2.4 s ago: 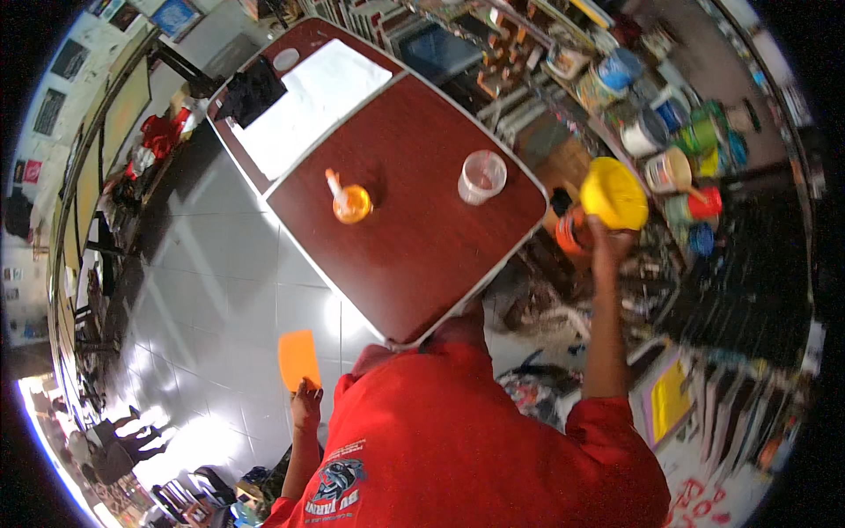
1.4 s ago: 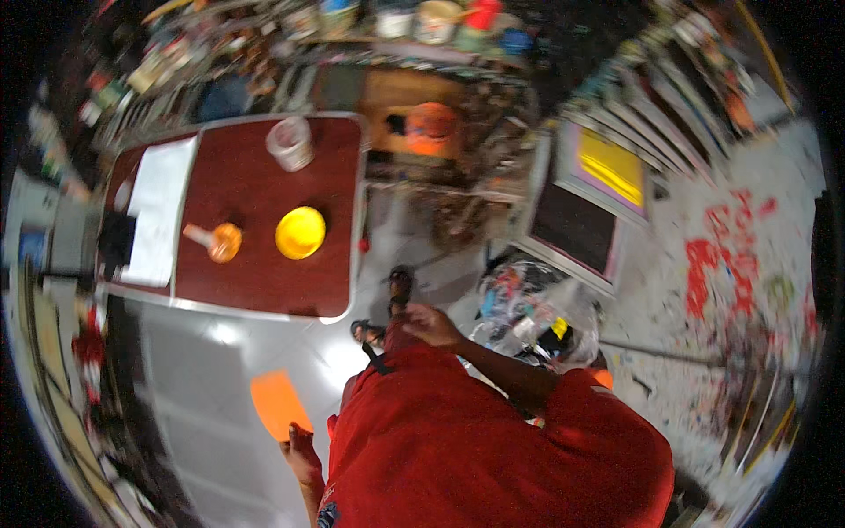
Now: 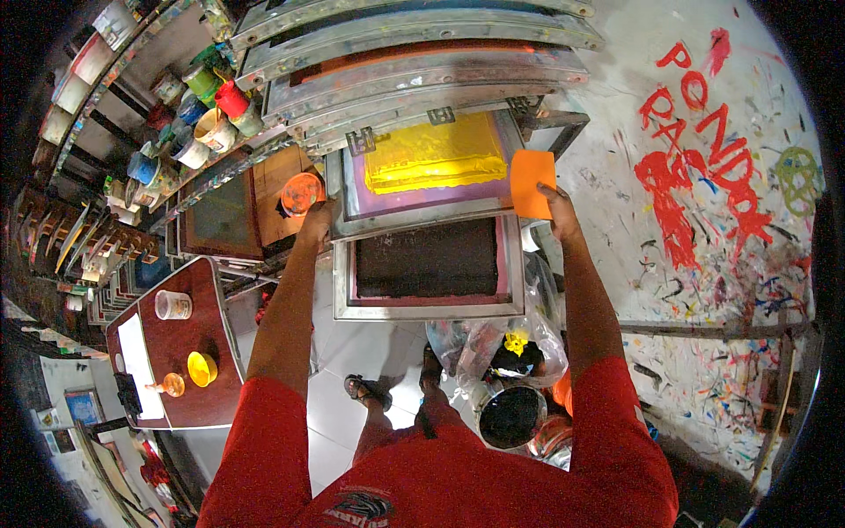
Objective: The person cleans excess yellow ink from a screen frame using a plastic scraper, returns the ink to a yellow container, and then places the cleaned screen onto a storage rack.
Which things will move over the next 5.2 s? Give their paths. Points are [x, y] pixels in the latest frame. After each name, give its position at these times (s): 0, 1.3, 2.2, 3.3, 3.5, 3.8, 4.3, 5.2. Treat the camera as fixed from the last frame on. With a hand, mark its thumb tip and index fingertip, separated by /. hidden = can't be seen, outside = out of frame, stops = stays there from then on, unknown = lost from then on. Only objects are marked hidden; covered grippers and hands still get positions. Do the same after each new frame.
orange plastic scraper: [533, 183] [541, 432] [438, 526] [163, 465] [195, 475] [215, 504] [229, 521] [150, 468]
metal screen frame with yellow and purple mesh: [429, 161] [450, 330] [244, 443] [134, 503] [137, 507] [134, 504] [134, 504] [139, 493]
left hand: [334, 202]/[338, 207] [339, 392]/[338, 393] [246, 525]/[247, 516] outside outside outside outside outside
right hand: [538, 187]/[535, 183] [545, 441]/[546, 430] outside/[444, 520] [166, 470]/[155, 454] [201, 484]/[194, 467] [215, 504]/[213, 498] [233, 526]/[226, 511] [144, 469]/[142, 458]

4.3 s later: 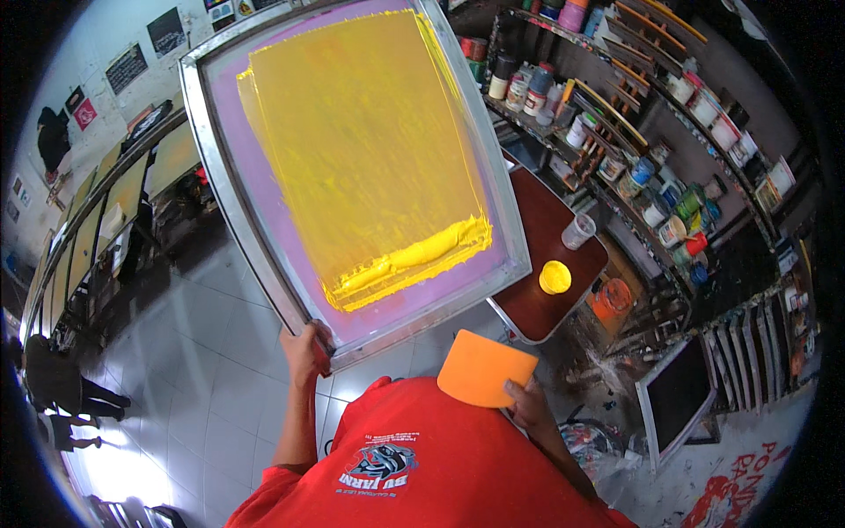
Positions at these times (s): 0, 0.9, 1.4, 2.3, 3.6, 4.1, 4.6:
orange plastic scraper: [486, 370] [535, 251] [484, 279] [405, 292] [427, 271] [574, 266] [583, 269]
metal screen frame with yellow and purple mesh: [359, 165] [388, 182] [397, 197] [384, 215] [382, 216] [395, 219] [397, 213]
left hand: [316, 327]/[314, 320] [308, 322]/[311, 318] [304, 314]/[307, 310] [310, 313]/[303, 304] [313, 317]/[310, 307] [311, 321]/[307, 308] [305, 334]/[303, 327]
right hand: [506, 383]/[500, 363] [552, 250]/[551, 242] [498, 279]/[500, 275] [421, 289]/[422, 285] [442, 274]/[440, 263] [583, 278]/[583, 275] [588, 278]/[588, 281]

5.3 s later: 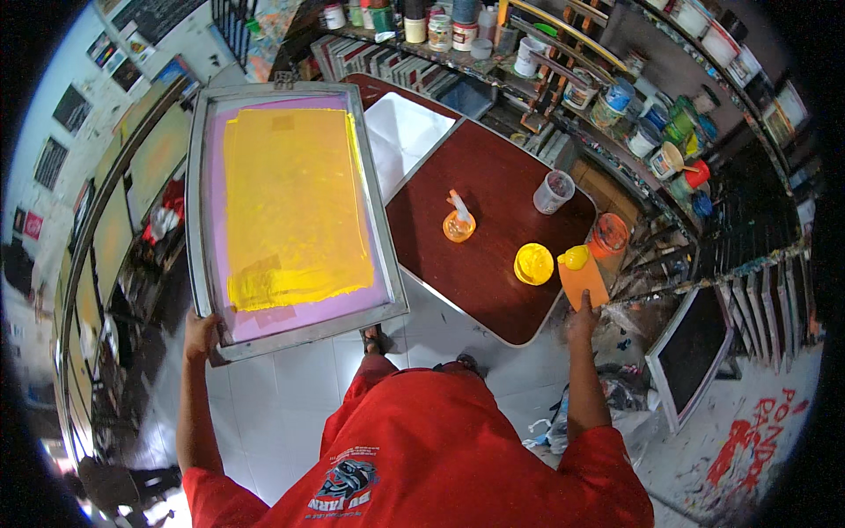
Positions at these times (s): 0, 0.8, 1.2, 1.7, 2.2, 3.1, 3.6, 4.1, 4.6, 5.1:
yellow ink container: [533, 264] [533, 264] [533, 264] [533, 264] [533, 264] [533, 264] [541, 249] [556, 221] [567, 194] [569, 180]
orange plastic scraper: [582, 279] [577, 318] [573, 315] [574, 301] [574, 305] [575, 283] [579, 274] [611, 263] [637, 251] [662, 246]
metal screen frame with yellow and purple mesh: [293, 214] [364, 166] [369, 174] [371, 186] [367, 174] [362, 169] stops
left hand: [215, 317]/[217, 309] [259, 181]/[258, 179] [275, 173]/[270, 176] [279, 191]/[273, 190] [278, 186]/[269, 174] [529, 287]/[523, 257] [537, 278]/[532, 243] [557, 266]/[547, 202] [571, 245]/[553, 168] [570, 236]/[551, 155]
right hand: [588, 290]/[591, 287] [577, 332]/[583, 335] [572, 328]/[578, 331] [569, 315]/[574, 316] [571, 319]/[580, 327] [578, 295]/[578, 292] [593, 294]/[596, 281] [625, 305]/[630, 275] [647, 300]/[653, 270] [670, 297]/[674, 266]

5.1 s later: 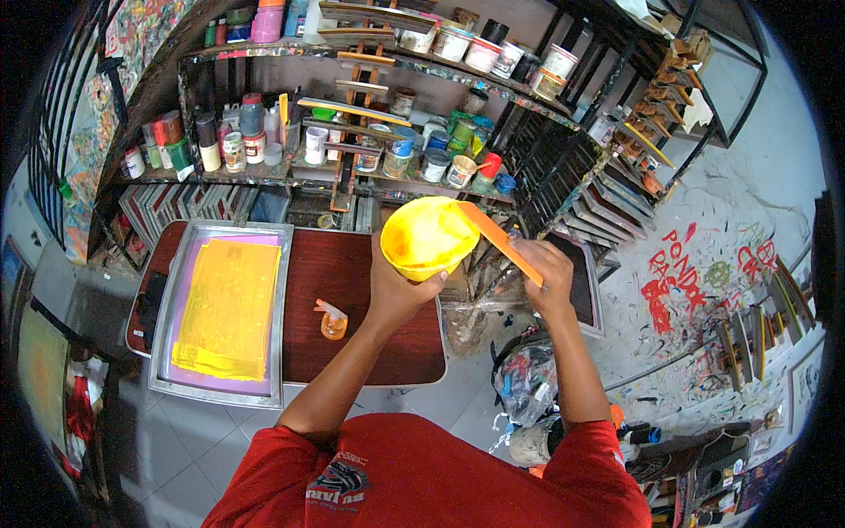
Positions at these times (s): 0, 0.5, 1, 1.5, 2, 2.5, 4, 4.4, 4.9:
yellow ink container: [428, 239] [426, 245] [428, 259] [433, 261] [432, 269] [435, 273] [426, 276] [432, 287] [423, 292]
orange plastic scraper: [500, 240] [505, 243] [513, 239] [499, 263] [517, 246] [481, 265] [516, 269] [489, 283] [497, 298]
left hand: [443, 271]/[404, 229] [442, 277]/[403, 233] [440, 290]/[404, 247] [444, 291]/[410, 248] [444, 299]/[409, 256] [443, 303]/[411, 259] [435, 305]/[401, 264] [442, 311]/[407, 277] [433, 320]/[401, 282]
right hand: [523, 262]/[515, 245] [531, 264]/[522, 244] [523, 261]/[520, 253] [513, 281]/[512, 270] [527, 265]/[523, 258] [505, 287]/[498, 270] [525, 287]/[524, 279] [495, 307]/[495, 297] [506, 318]/[507, 307]

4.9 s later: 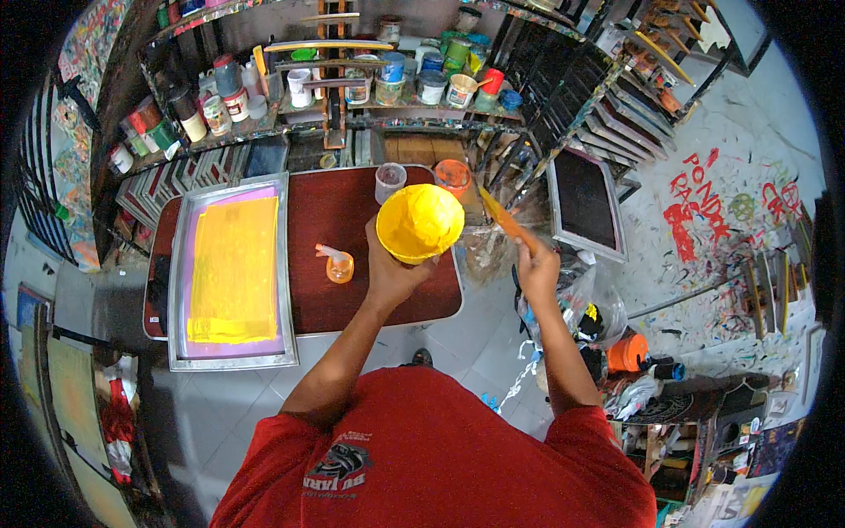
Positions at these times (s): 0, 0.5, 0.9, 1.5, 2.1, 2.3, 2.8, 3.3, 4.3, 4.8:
yellow ink container: [420, 224] [420, 266] [412, 271] stops
orange plastic scraper: [510, 223] [524, 278] [529, 317] [520, 328] [378, 340] [358, 338] [311, 329] [302, 323] [311, 336] [298, 334]
metal screen frame with yellow and purple mesh: [234, 273] [234, 273] [234, 273] [234, 273] [242, 278] [244, 282] [239, 280] [226, 269] [218, 268] [218, 266]
left hand: [436, 254]/[395, 215] [429, 291]/[396, 259] [422, 289]/[399, 273] [396, 346]/[370, 332] [187, 360]/[175, 366] [185, 359]/[176, 363] [179, 351]/[177, 359] [161, 336]/[155, 343] [153, 340]/[141, 332] [152, 338]/[131, 299]
right hand: [521, 246]/[521, 233] [535, 291]/[533, 289] [538, 328]/[539, 328] [528, 338]/[531, 335] [388, 347]/[394, 341] [369, 344]/[373, 343] [316, 333]/[324, 337] [308, 323]/[315, 319] [318, 336]/[321, 336] [307, 336]/[311, 336]

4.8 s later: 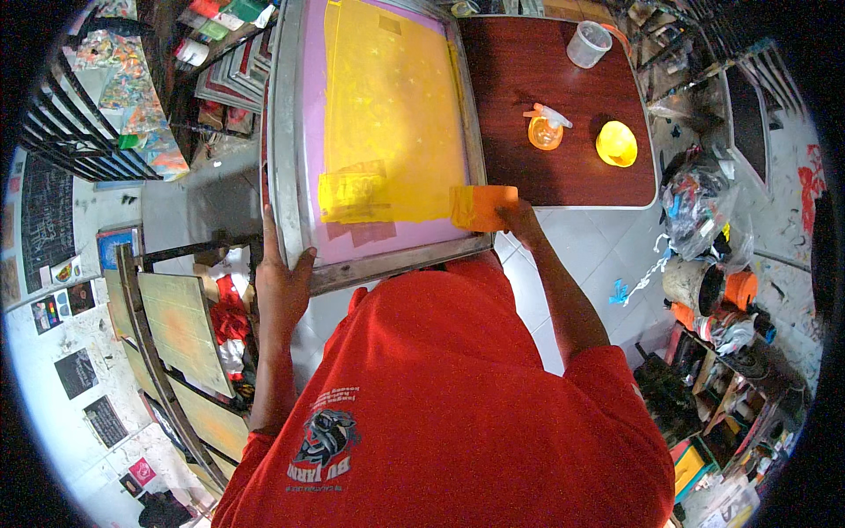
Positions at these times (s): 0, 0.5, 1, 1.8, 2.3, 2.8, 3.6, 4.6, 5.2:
orange plastic scraper: [483, 207] [445, 206] [411, 198] [374, 191] [419, 163] [484, 187] [444, 178] [456, 187] [462, 222]
left hand: [307, 252]/[264, 206] [310, 255]/[268, 205] [313, 256]/[270, 205] [318, 257]/[272, 206] [312, 254]/[268, 205] [283, 247]/[253, 195] [290, 248]/[251, 196] [294, 251]/[251, 210] [285, 251]/[261, 222]
right hand: [496, 210]/[497, 209] [458, 205]/[461, 201] [428, 196]/[438, 188] [394, 185]/[401, 169] [439, 164]/[439, 159] [497, 188]/[495, 186] [457, 182]/[455, 176] [466, 199]/[466, 192] [468, 232]/[465, 227]

